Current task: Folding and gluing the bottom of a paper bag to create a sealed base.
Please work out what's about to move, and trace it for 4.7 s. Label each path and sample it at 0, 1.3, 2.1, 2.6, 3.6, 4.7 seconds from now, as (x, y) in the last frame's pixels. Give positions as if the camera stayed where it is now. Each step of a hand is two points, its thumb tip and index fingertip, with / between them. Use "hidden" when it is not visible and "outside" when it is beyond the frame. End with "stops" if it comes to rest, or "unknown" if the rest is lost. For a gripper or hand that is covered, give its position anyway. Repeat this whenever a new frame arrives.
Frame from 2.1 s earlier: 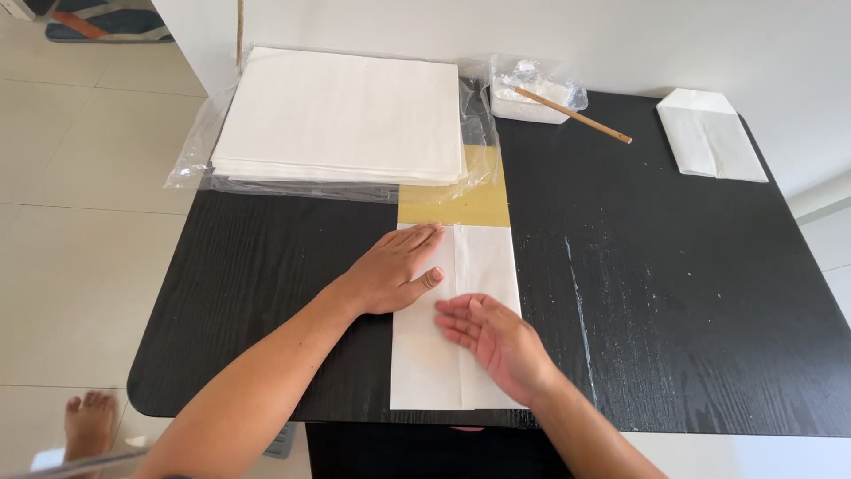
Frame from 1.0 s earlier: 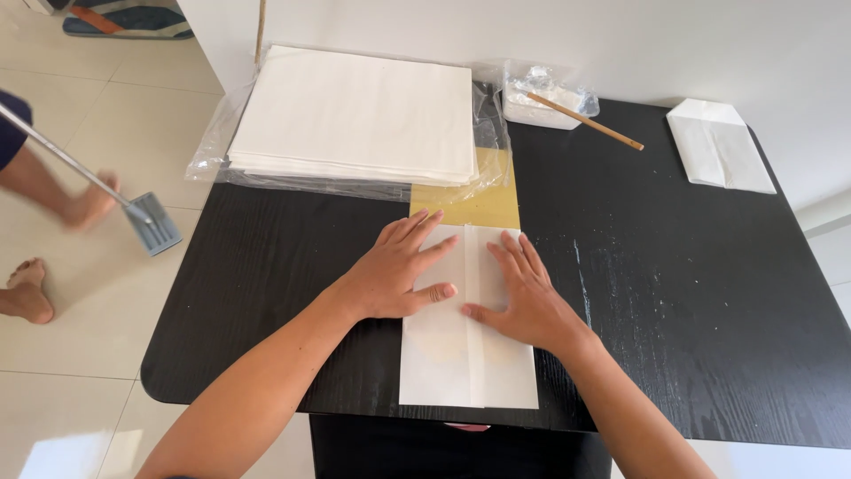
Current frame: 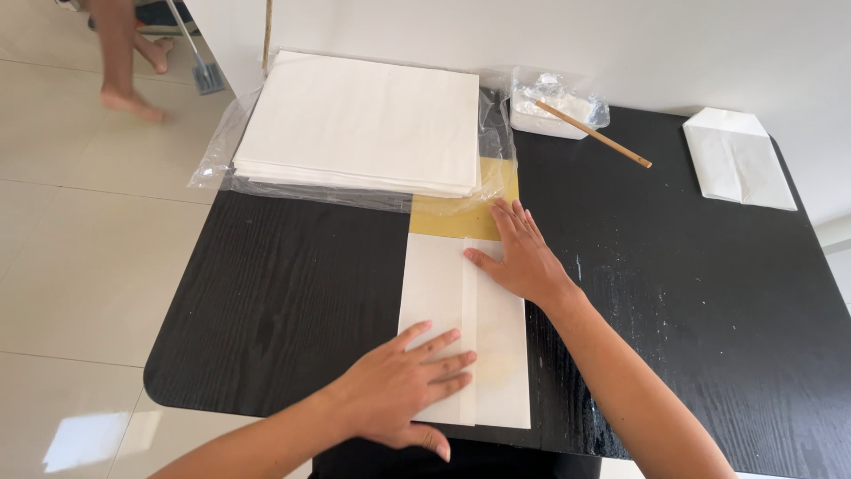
left hand: (450, 457)/(469, 373) outside/(470, 398) outside/(459, 439) (449, 451)/(447, 374) (427, 409)/(442, 360) (421, 358)/(415, 334)
right hand: (468, 251)/(491, 204) (485, 393)/(476, 335) (469, 343)/(464, 292) (465, 475)/(455, 406) (514, 399)/(497, 355) (511, 384)/(500, 361)

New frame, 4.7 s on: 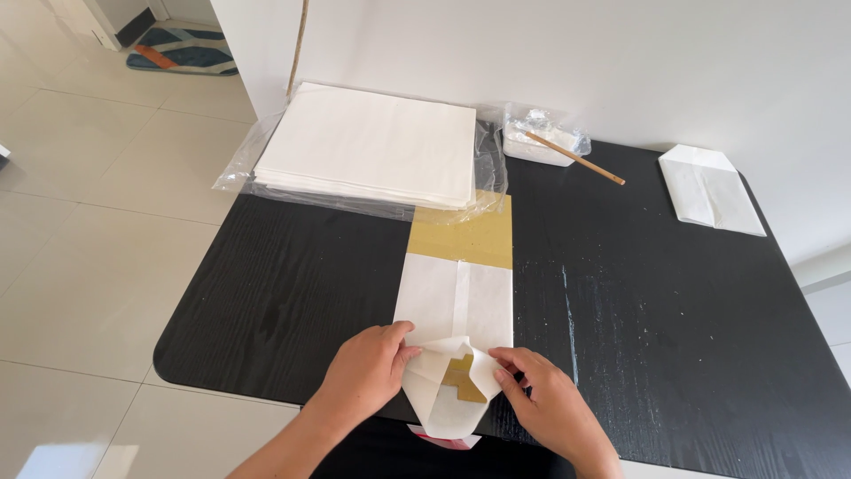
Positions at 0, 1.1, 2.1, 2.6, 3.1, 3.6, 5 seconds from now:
white paper bag: (455, 339) (452, 336) (453, 338) (452, 339) (452, 339) (454, 322) (454, 323)
left hand: (415, 350)/(410, 329) (434, 348)/(456, 339) (438, 345)/(457, 331) (439, 353)/(452, 326) (439, 407)/(454, 322) (440, 405)/(454, 302) (427, 380)/(431, 310)
right hand: (498, 372)/(489, 354) (475, 361)/(475, 324) (474, 358)/(468, 322) (459, 360)/(460, 319) (460, 416)/(463, 320) (462, 405)/(465, 308) (476, 382)/(483, 329)

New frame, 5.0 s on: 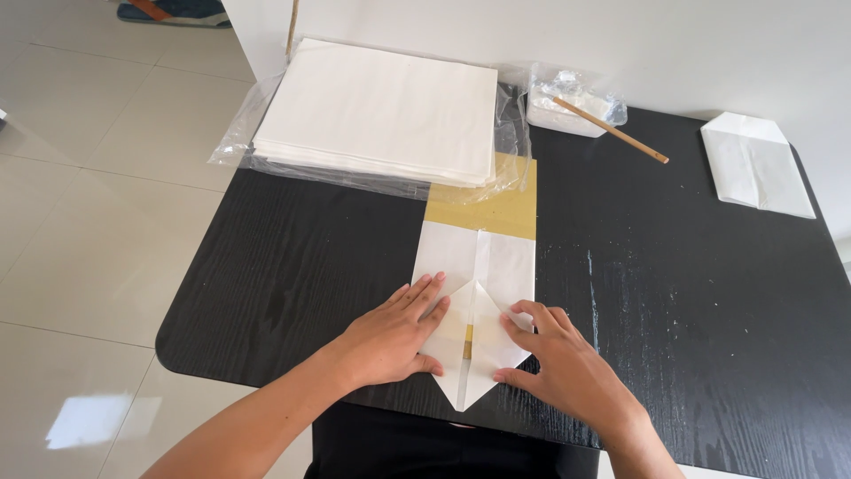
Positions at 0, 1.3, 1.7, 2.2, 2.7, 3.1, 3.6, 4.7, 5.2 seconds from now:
left hand: (443, 372)/(447, 297) (436, 373)/(448, 299) (451, 400)/(462, 286) (459, 412)/(469, 278) (459, 329)/(456, 294) (456, 318)/(446, 285) (452, 314)/(452, 314) (453, 376)/(463, 321) (445, 336)/(467, 305)
right hand: (495, 376)/(503, 319) (489, 385)/(493, 306) (469, 400)/(484, 295) (458, 410)/(477, 282) (488, 323)/(492, 300) (486, 328)/(497, 299) (496, 324)/(486, 313) (517, 362)/(475, 340) (497, 355)/(479, 332)

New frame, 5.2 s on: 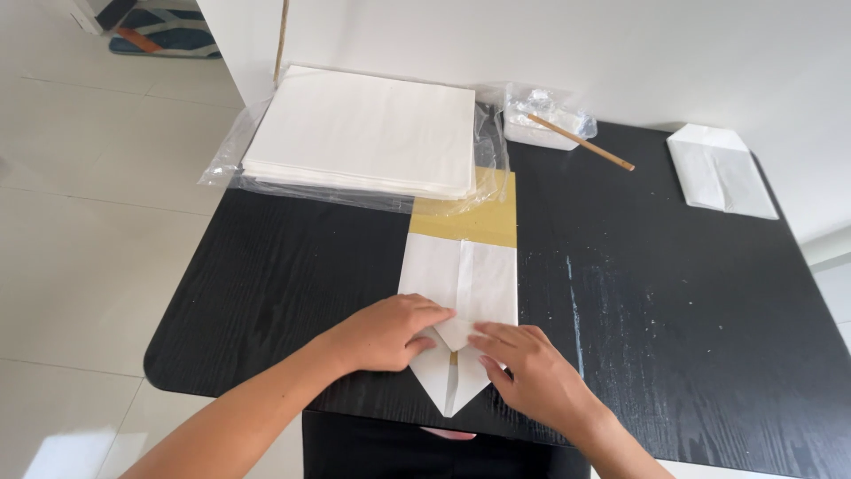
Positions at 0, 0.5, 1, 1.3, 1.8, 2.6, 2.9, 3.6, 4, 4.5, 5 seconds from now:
white paper bag: (457, 321) (461, 324) (471, 311) (474, 304) (474, 300) (473, 299) (472, 299) (469, 312) (466, 320) stops
wooden glue brush: (578, 140) (578, 140) (584, 135) (596, 126) (605, 123) (568, 130) (603, 117) (665, 110) (609, 190) (598, 222) (613, 231)
left hand: (433, 345)/(453, 315) (442, 330)/(439, 315) (450, 324)/(446, 318) (452, 320)/(448, 318) (453, 317)/(447, 315) (453, 317)/(445, 316) (452, 318)/(445, 315) (451, 316)/(441, 313) (453, 315)/(442, 313) (464, 318)/(447, 314) (468, 312)/(447, 310)
right hand: (484, 361)/(466, 339) (508, 315)/(501, 290) (591, 143)/(599, 134) (594, 130)/(590, 125) (612, 118)/(601, 124) (564, 140)/(553, 135) (599, 119)/(594, 117) (679, 105)/(662, 113) (637, 187)/(624, 185) (625, 219)/(611, 215) (613, 233)/(613, 228)

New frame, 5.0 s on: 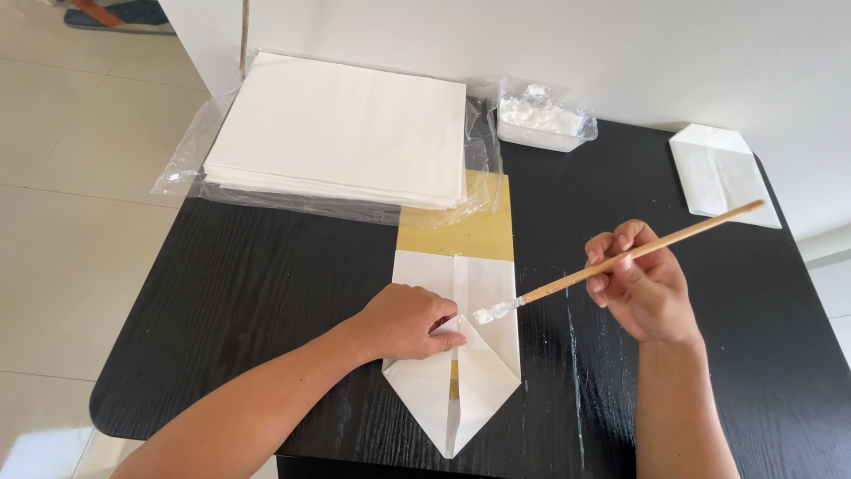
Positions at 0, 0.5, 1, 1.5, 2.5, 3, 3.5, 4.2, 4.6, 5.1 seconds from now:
wooden glue brush: (622, 259) (624, 248) (630, 272) (615, 281) (625, 286) (623, 285) (620, 285) (644, 286) (627, 290) (621, 282)
left hand: (457, 339)/(435, 335) (460, 340)/(446, 333) (465, 333)/(463, 325) (472, 331)/(461, 332) (457, 331)/(454, 327) (447, 338)/(441, 331) stops
right hand: (619, 256)/(620, 250) (625, 251)/(595, 249) (607, 293)/(575, 293) (576, 306)/(557, 306) (593, 306)/(564, 302) (590, 303)/(562, 302) (588, 303)/(561, 302) (620, 302)/(586, 298) (601, 302)/(571, 297) (599, 299)/(569, 298)

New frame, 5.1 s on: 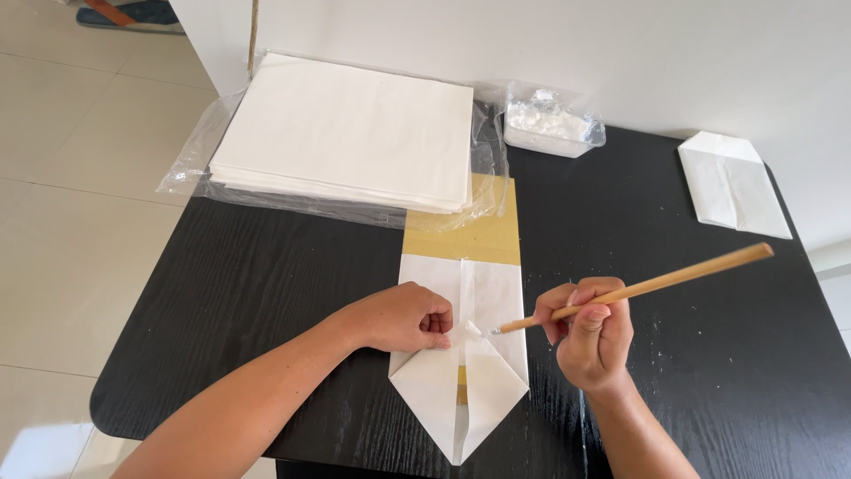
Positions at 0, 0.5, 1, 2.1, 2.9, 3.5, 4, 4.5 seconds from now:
wooden glue brush: (629, 293) (637, 299) (649, 303) (623, 296) (607, 303) (600, 305) (591, 307) (602, 309)
left hand: (445, 344)/(442, 337) (446, 344)/(443, 337) (444, 344)/(441, 339) (445, 345)/(442, 339) (423, 364)/(456, 324) (422, 365)/(458, 315) (424, 366)/(460, 303) (424, 365)/(461, 301)
right hand: (605, 309)/(575, 307) (613, 316)/(577, 310) (623, 318)/(586, 312) (603, 316)/(569, 314) (559, 311)/(551, 313) (556, 311)/(548, 311) (548, 313)/(539, 312) (558, 312)/(550, 315)

